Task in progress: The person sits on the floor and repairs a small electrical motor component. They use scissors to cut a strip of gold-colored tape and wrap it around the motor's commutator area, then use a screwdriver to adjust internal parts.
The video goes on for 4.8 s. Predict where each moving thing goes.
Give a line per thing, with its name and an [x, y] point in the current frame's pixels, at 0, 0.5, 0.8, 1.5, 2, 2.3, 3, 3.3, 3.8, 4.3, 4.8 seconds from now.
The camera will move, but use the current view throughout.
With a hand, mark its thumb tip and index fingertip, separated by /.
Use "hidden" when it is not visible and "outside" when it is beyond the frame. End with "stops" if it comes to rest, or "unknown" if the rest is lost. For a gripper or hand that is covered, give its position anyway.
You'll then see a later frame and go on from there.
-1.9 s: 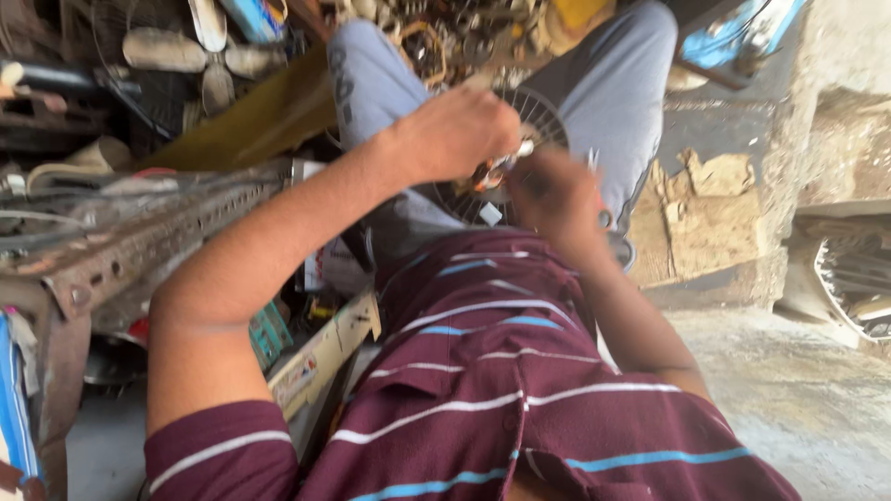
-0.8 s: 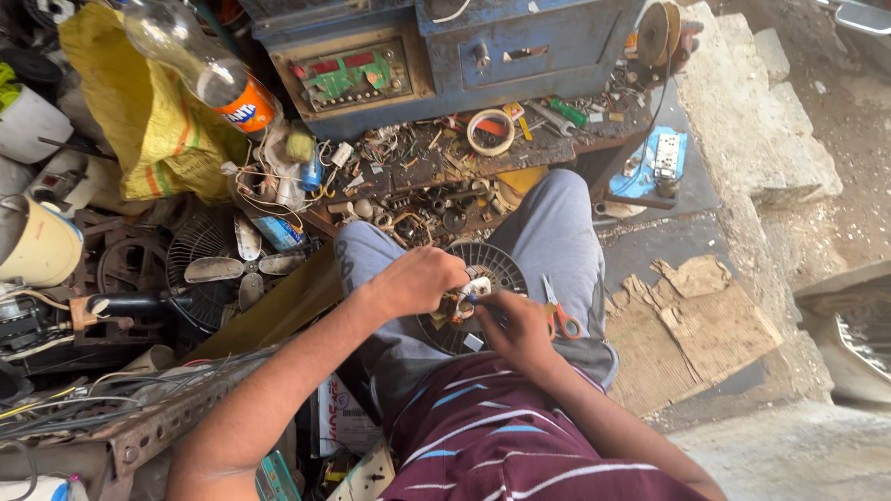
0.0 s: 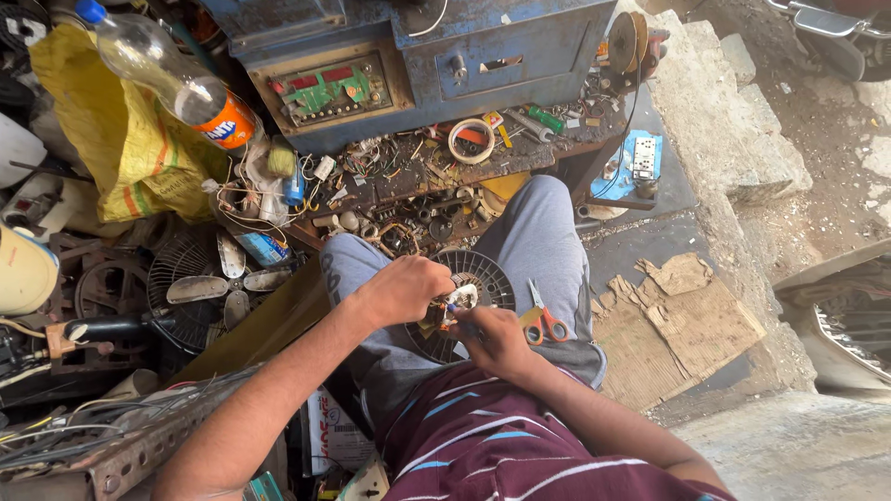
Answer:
left hand: [430, 292]/[435, 294] [431, 294]/[435, 294] [433, 297]/[437, 296] [433, 296]/[440, 298] [442, 298]/[443, 300] [440, 295]/[444, 299] [457, 284]/[461, 281] [458, 287]/[462, 281] [451, 278]/[462, 275] [448, 285]/[456, 280] [447, 284]/[457, 278]
right hand: [459, 327]/[461, 314] [463, 317]/[465, 307] [455, 323]/[461, 314] [464, 322]/[477, 331] [475, 337]/[482, 338] [478, 325]/[489, 330] [476, 293]/[487, 296] [468, 289]/[481, 291] [470, 282]/[477, 284] [457, 297]/[466, 296] [470, 290]/[478, 289]

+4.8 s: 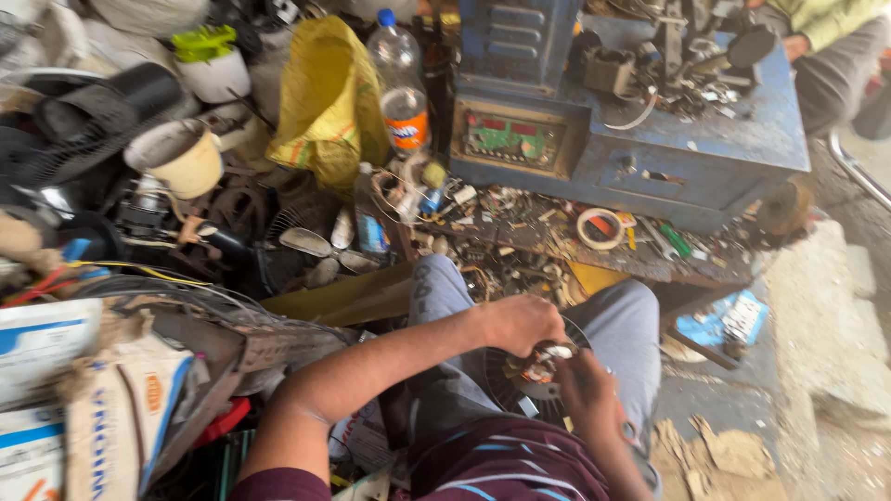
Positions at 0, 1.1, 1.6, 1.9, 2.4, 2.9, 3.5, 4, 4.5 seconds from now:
orange-handled scissors: [616, 407] [616, 407] [616, 407] [616, 407] [616, 407] [609, 413] [613, 440] [553, 375] [533, 361]
small blue screwdriver: hidden [575, 389] [558, 396] stops
left hand: [538, 348]/[550, 347] [537, 350]/[552, 356] [559, 388]/[520, 321] [549, 373]/[508, 322] [548, 367]/[510, 317] [548, 365]/[512, 318] [559, 359]/[516, 320] [567, 362]/[530, 321] [567, 363]/[537, 326]
right hand: [554, 364]/[561, 367] [575, 404]/[583, 408] [580, 415]/[585, 406] [623, 429]/[630, 418] [616, 444]/[623, 438] [616, 445]/[622, 434] [636, 472]/[638, 452] [591, 422]/[605, 410] [577, 400]/[581, 383]

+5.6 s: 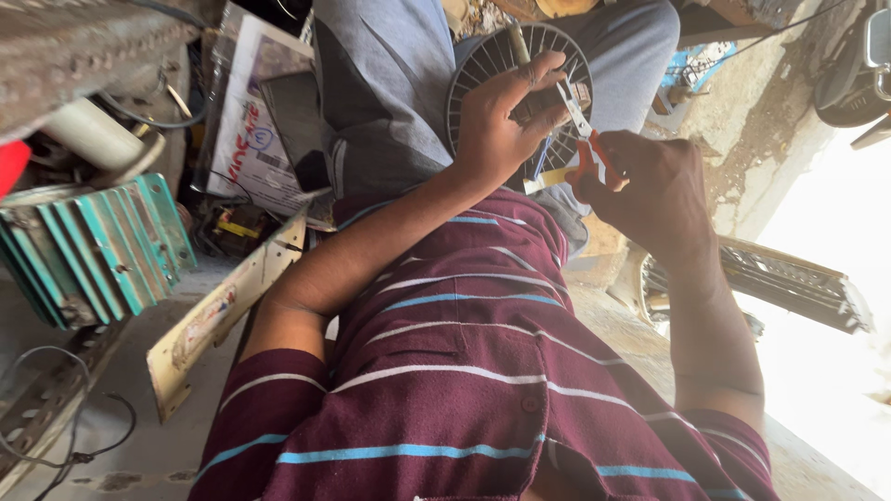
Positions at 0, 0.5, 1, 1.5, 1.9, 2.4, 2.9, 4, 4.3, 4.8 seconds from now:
motor stator with copper windings and shaft: [548, 103] [540, 91] [538, 87] [535, 88] [532, 90] [538, 85] [538, 85] [535, 83] [536, 86] [538, 92]
orange-handled scissors: [586, 139] [639, 141] [638, 135] [633, 134] [630, 137] [635, 138] [632, 137] [607, 119] [604, 115] [658, 107]
left hand: [567, 113]/[558, 53] [561, 93]/[551, 30] [561, 87]/[552, 22] [559, 87]/[550, 25] [558, 88]/[551, 25] [557, 80]/[556, 26] [560, 78]/[557, 21] [561, 84]/[556, 18] [565, 86]/[560, 18] [566, 82]/[547, 6]
right hand: [580, 167]/[592, 156] [573, 155]/[582, 141] [564, 153]/[574, 132] [564, 152]/[573, 135] [559, 155]/[569, 131] [560, 145]/[570, 127] [559, 146]/[569, 126] [557, 141]/[571, 119] [558, 135]/[569, 118] [594, 124]/[612, 122]

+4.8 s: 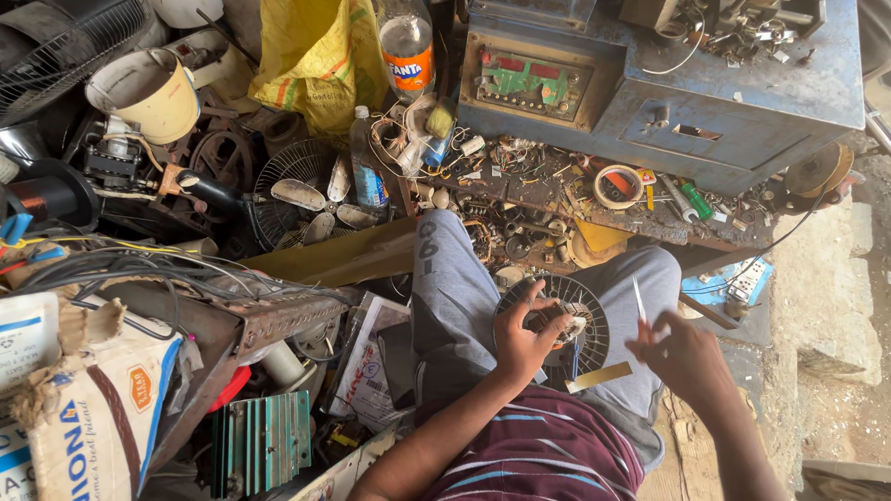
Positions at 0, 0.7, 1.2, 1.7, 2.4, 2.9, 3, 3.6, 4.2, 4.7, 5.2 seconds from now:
orange-handled scissors: [643, 320] [624, 395] stops
left hand: [574, 314]/[546, 274] [568, 337]/[541, 293] [571, 334]/[537, 289] [562, 328]/[530, 284] [558, 324]/[533, 278] [550, 324]/[552, 322] [552, 323]/[555, 323] [562, 321]/[548, 289] [571, 324]/[548, 282] [568, 313]/[551, 284] [560, 314]/[549, 308]
right hand: [625, 344]/[642, 341] [613, 425]/[619, 419] [645, 398]/[653, 398] [579, 329]/[574, 310] [560, 335]/[560, 311] [572, 320]/[568, 308] [571, 322]/[568, 310] [573, 322]/[567, 311] [573, 355]/[584, 326] stops

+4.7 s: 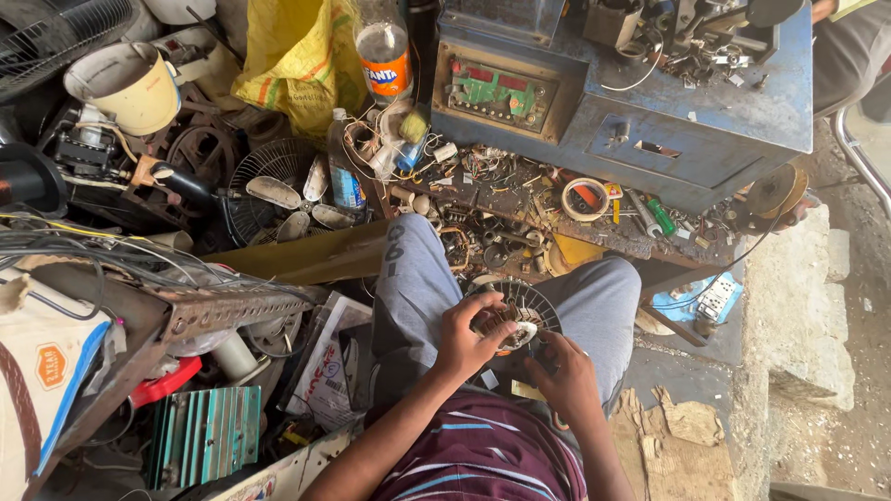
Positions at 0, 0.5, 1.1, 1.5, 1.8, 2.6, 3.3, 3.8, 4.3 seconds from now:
motor stator with copper windings and shaft: [508, 327] [508, 332] [518, 341] stops
orange-handled scissors: [557, 415] [557, 415] [557, 415] [569, 397] [570, 406] [620, 412] [526, 374] stops
left hand: [517, 324]/[502, 295] [509, 325]/[498, 318] [498, 344]/[494, 341] [498, 336]/[497, 327] [498, 336]/[507, 325] [501, 337]/[505, 332] [496, 337]/[500, 332] stops
right hand: [528, 362]/[540, 334] [531, 363]/[541, 339] [570, 413]/[568, 398] [563, 441]/[576, 398] [577, 440]/[584, 406] [624, 455]/[605, 430] [543, 417]/[508, 424] [544, 405]/[509, 412] [533, 404]/[504, 414]

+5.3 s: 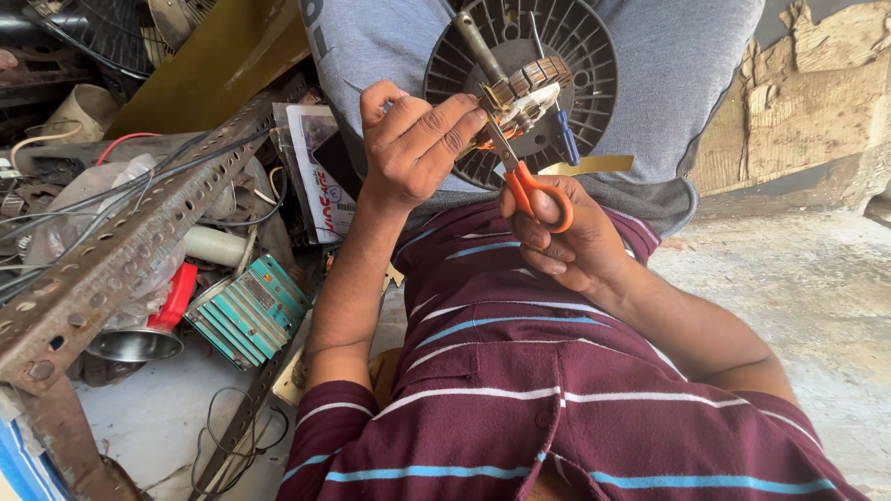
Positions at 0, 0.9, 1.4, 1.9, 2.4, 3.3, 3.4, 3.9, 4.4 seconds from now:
motor stator with copper windings and shaft: [521, 100] [525, 97] [521, 100] [521, 98] [513, 101] [521, 77] [511, 84] [507, 98] [514, 91]
orange-handled scissors: [521, 174] [518, 169] [511, 159] [505, 157] [544, 235] [651, 177] [623, 194] [554, 160] [537, 145]
left hand: [477, 124]/[482, 111] [477, 127]/[481, 109] [472, 125]/[477, 109] [453, 106]/[459, 90] outside [528, 104]/[521, 38] [522, 113]/[509, 47] [482, 108]/[485, 93] [486, 104]/[491, 93]
right hand: [541, 193]/[513, 212] [530, 185]/[509, 203] [530, 169]/[504, 192] [530, 176]/[504, 198] [554, 287]/[535, 262] [681, 215]/[624, 202] [660, 201]/[601, 199] [603, 168]/[545, 203] [579, 154]/[523, 188]

